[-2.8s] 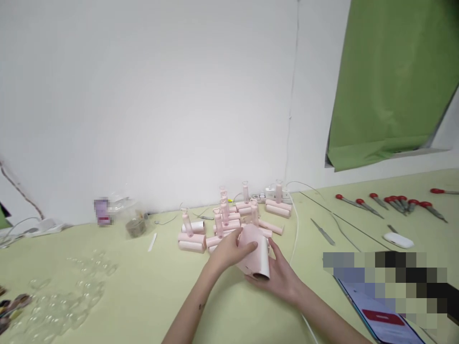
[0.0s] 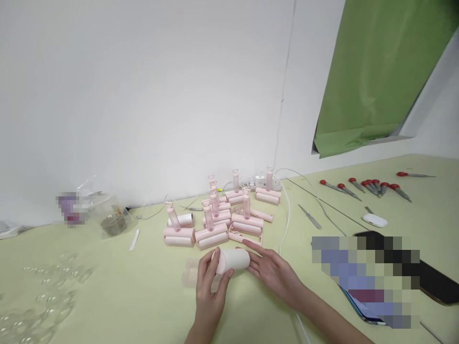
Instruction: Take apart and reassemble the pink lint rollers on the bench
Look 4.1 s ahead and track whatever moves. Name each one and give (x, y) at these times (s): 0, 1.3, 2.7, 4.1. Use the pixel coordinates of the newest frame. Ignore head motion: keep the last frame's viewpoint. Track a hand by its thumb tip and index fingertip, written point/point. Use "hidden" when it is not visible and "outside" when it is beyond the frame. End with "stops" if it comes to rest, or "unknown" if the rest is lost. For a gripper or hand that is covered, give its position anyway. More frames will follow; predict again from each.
white lint roll: (234, 260) (221, 265) (231, 275) (221, 338)
pink roller frame: (261, 215) (263, 196) (245, 275) (236, 325)
left hand: (225, 269)/(220, 249) (215, 243)/(220, 245) (226, 252)/(223, 244) outside/(231, 298)
right hand: (258, 246)/(242, 239) (264, 198)/(263, 197) (237, 248)/(231, 251) (246, 343)/(256, 335)

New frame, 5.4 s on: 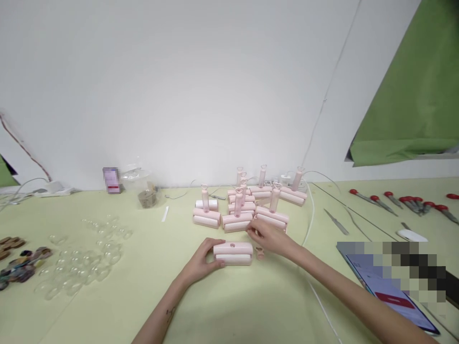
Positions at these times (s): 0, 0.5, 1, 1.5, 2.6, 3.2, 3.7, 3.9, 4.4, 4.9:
white lint roll: (234, 258) (238, 263) (265, 269) (267, 268) (268, 269) (267, 272) (274, 274) stops
translucent pink roller cover: (234, 263) (238, 267) (264, 273) (267, 273) (267, 274) (268, 277) stops
pink roller frame: (233, 247) (237, 252) (265, 257) (267, 257) (267, 260) (261, 262) (274, 264) stops
pink handle cap with loop: (260, 252) (281, 242) hidden hidden hidden hidden (280, 227) (274, 235) (271, 232) (275, 231)
left hand: (224, 263)/(224, 242) (225, 265)/(225, 244) (248, 274)/(248, 249) (252, 271)/(248, 249) (255, 274)/(250, 252) (256, 284)/(246, 264) (290, 248)/(272, 223) (288, 248)/(286, 247) (289, 256)/(282, 247) (290, 261)/(285, 255)
right hand: (246, 232)/(244, 237) (282, 238)/(280, 235) (274, 191)/(272, 189) unknown

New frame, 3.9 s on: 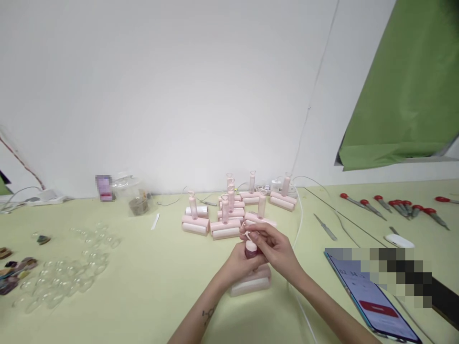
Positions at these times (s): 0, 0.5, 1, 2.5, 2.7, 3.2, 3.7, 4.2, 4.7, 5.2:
white lint roll: (250, 285) (249, 285) (250, 284) (254, 292) (248, 290) (188, 257) (194, 241) (188, 242) stops
translucent pink roller cover: (250, 290) (249, 290) (249, 289) (253, 296) (247, 294) (187, 260) (196, 238) (188, 246) stops
pink roller frame: (253, 274) (251, 276) (250, 275) (260, 282) (251, 279) (189, 248) (191, 248) (187, 234) stops
pink roller handle: (250, 252) (249, 253) hidden hidden (246, 258) (181, 236) (174, 259) (184, 220) stops
pink handle cap with loop: (250, 243) (247, 239) (254, 239) (251, 245) (245, 245) (180, 226) (158, 271) (182, 206) stops
white lint roll: (198, 211) (198, 211) (198, 211) (198, 211) (198, 211) (198, 211) (192, 212) (200, 162) (244, 253) (258, 253)
translucent pink roller cover: hidden hidden hidden hidden hidden hidden hidden (196, 163) (245, 253) (241, 240)
left hand: (269, 256)/(268, 255) (270, 264)/(264, 255) (271, 269)/(267, 262) (261, 251)/(256, 258) (258, 258)/(248, 257) (192, 228)/(187, 226) (188, 252)/(184, 241) (182, 235)/(174, 226) (250, 238)/(242, 232) (241, 222)/(235, 216)
right hand: (251, 233)/(245, 231) (244, 243)/(237, 235) (241, 244)/(231, 252) (238, 250)/(224, 242) (271, 220)/(244, 224) unknown

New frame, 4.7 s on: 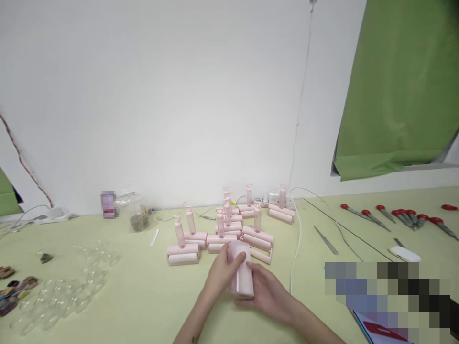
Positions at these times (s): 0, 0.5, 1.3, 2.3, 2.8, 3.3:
white lint roll: (242, 269) (261, 268) (265, 259) (259, 300) stops
translucent pink roller cover: (239, 269) (242, 253) (225, 259) stops
left hand: (245, 252)/(239, 247) (236, 236)/(231, 231) (253, 267)/(256, 259) (235, 252)/(238, 247) (243, 262)/(253, 253) (252, 274)/(252, 252)
right hand: (247, 263)/(234, 267) (258, 251)/(244, 256) (260, 255)/(252, 257) (250, 288)/(247, 310) (252, 286)/(247, 309) (253, 290)/(248, 311)

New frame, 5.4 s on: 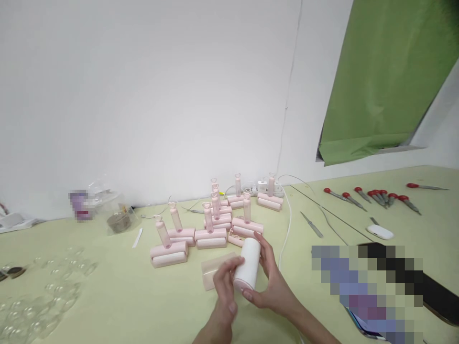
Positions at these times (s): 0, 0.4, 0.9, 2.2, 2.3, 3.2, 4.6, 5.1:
white lint roll: (247, 265) (227, 278) (215, 267) (225, 272) (226, 274) (212, 266) stops
pink roller frame: (237, 240) (237, 240) (232, 248) (230, 275) (230, 276) (218, 262) stops
black smartphone: (413, 281) (413, 281) (413, 281) (413, 281) (413, 281) hidden (386, 271) (385, 272)
left hand: (232, 291)/(229, 259) (226, 252)/(232, 248) (208, 244)/(219, 248) (221, 254)/(216, 245) (227, 255)/(217, 246) (220, 250)/(215, 246) stops
right hand: (243, 290)/(257, 233) (251, 256)/(249, 227) (244, 252)/(235, 246) (238, 253)/(232, 262) (239, 254)/(234, 258) unknown

